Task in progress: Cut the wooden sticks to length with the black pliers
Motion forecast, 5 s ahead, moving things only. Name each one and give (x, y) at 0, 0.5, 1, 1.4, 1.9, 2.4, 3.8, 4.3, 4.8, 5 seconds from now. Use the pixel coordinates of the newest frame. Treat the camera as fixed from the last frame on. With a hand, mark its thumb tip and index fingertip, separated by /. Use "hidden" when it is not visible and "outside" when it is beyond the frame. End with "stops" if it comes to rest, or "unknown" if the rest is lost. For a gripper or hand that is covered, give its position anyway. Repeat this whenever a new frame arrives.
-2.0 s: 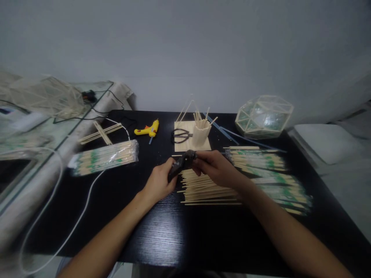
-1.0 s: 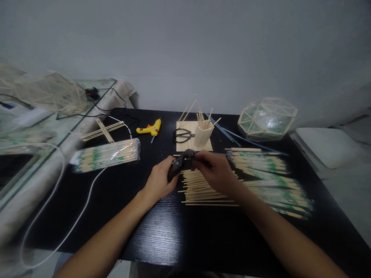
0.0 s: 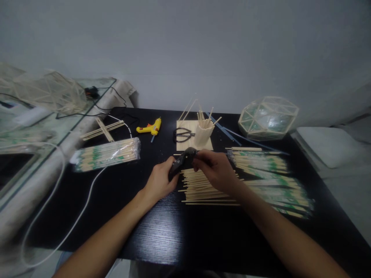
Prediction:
left hand: (176, 171)/(175, 172) (177, 171)/(178, 170) (178, 171)/(178, 170) (176, 171)/(175, 172) (178, 171)/(176, 171) (178, 170)/(177, 170) (172, 169)/(170, 166) (172, 170)/(170, 166) (174, 170)/(172, 163) (173, 169)/(174, 155)
right hand: (193, 160)/(195, 169) (193, 161)/(195, 171) (193, 160)/(197, 172) (193, 159)/(198, 172) (193, 159)/(198, 171) (191, 157)/(196, 169) (191, 162)/(187, 154) (193, 161)/(191, 159) (194, 161)/(194, 160) (194, 160)/(194, 160)

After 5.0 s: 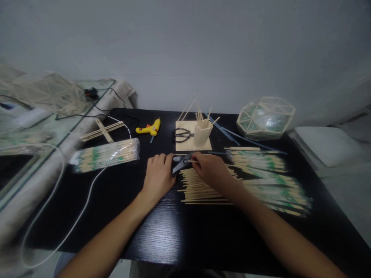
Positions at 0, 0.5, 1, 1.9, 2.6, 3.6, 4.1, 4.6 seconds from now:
black pliers: (180, 164) (180, 162) (170, 150) (161, 145) (162, 146) (165, 147) (166, 148) (167, 149)
short wooden stick: (193, 161) (192, 161) (212, 143) hidden hidden hidden hidden hidden
left hand: (172, 169)/(173, 156) (173, 168)/(173, 152) (173, 158)/(167, 149) (171, 154)/(169, 152) (171, 155)/(169, 153) (173, 156)/(171, 153) stops
right hand: (193, 160)/(193, 160) (193, 158)/(194, 158) (211, 145)/(209, 147) (200, 171)/(201, 172) (203, 166)/(202, 169) (204, 167)/(203, 170) (198, 167)/(198, 170) (275, 120)/(275, 119)

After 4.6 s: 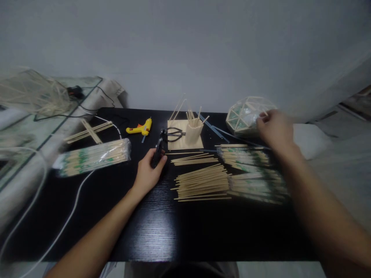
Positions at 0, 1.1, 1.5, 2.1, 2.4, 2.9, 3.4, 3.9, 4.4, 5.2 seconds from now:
right hand: (259, 119)/(260, 117) (175, 164)/(178, 164) (175, 157)/(176, 157) (171, 151)/(172, 151) (172, 151)/(173, 151) (263, 118)/(261, 120) (239, 129)/(239, 130) (176, 156)/(174, 151) (175, 158)/(172, 152) (173, 153)/(174, 154)

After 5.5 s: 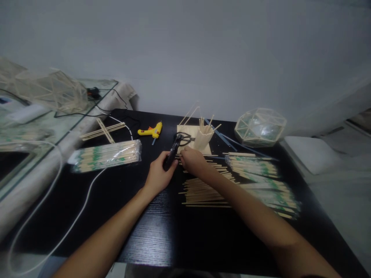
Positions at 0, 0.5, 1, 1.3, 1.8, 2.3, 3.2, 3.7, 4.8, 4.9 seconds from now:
black pliers: (172, 152) (172, 153) (172, 153) (173, 155) (172, 155) (174, 158) (177, 159) stops
small wooden offcut: (181, 154) (221, 144) (272, 130) (256, 136) (232, 144) (235, 146) (258, 140) (217, 149) (214, 147) (213, 147)
right hand: (181, 157)/(182, 158) (184, 156)/(183, 153) (266, 133)/(266, 132) (253, 139)/(251, 137) (231, 146)/(231, 148) (233, 146)/(232, 148) (254, 139)/(251, 137) (214, 150)/(214, 151) stops

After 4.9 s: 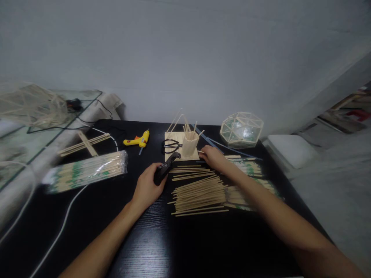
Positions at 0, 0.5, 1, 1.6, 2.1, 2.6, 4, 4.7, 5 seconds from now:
black pliers: (166, 168) (166, 167) (165, 166) (166, 167) (166, 167) (167, 168) (156, 162) (152, 158) (143, 155)
thin wooden stick: (186, 166) (186, 166) (186, 166) (186, 166) (186, 166) (186, 166) (186, 166) (174, 163) (166, 165)
small wooden offcut: (201, 152) (200, 153) (202, 153) (204, 153) (202, 156) (255, 131) hidden hidden hidden
left hand: (165, 174)/(164, 167) (166, 173)/(164, 167) (165, 173)/(164, 167) (165, 173)/(164, 167) (165, 174)/(164, 167) (165, 174)/(165, 167) (161, 168)/(161, 168) (160, 166)/(158, 166) (156, 163)/(153, 165)
right hand: (200, 154)/(201, 156) (200, 154)/(201, 155) (198, 161)/(199, 154) (202, 158)/(202, 158) (200, 156)/(201, 158) (255, 133)/(253, 132) (182, 165)/(183, 166) (181, 162)/(182, 164) (178, 164)/(178, 168)

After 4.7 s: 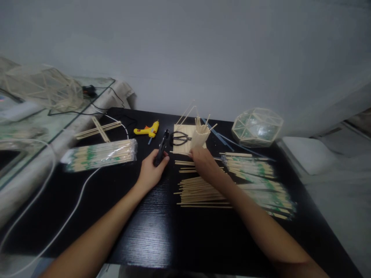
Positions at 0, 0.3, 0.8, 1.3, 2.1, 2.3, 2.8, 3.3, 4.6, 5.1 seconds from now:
black pliers: (162, 148) (153, 144) (142, 143) (143, 145) (147, 143) (142, 143) (139, 143) (163, 160) (166, 169) (165, 167)
thin wooden stick: (183, 154) (178, 155) (168, 150) (173, 149) (179, 144) (176, 147) (167, 157) (177, 160) stops
thin wooden stick: (191, 158) (192, 158) (216, 144) (190, 145) (189, 142) (182, 145) (170, 159) (178, 158) stops
left hand: (169, 157)/(167, 156) (166, 153)/(162, 154) (160, 150)/(157, 153) (161, 150)/(159, 150) (164, 150)/(162, 150) (160, 147)/(159, 149) (165, 151)/(162, 152) (177, 168)/(175, 163) (176, 171)/(177, 166) (174, 169)/(175, 162)
right hand: (189, 154)/(190, 157) (187, 156)/(186, 160) (216, 132)/(215, 133) (198, 144)/(199, 146) (202, 140)/(203, 142) (197, 145)/(198, 147) (178, 174)/(178, 170) (174, 176)/(173, 179) (170, 178)/(164, 175) (173, 172)/(169, 173)

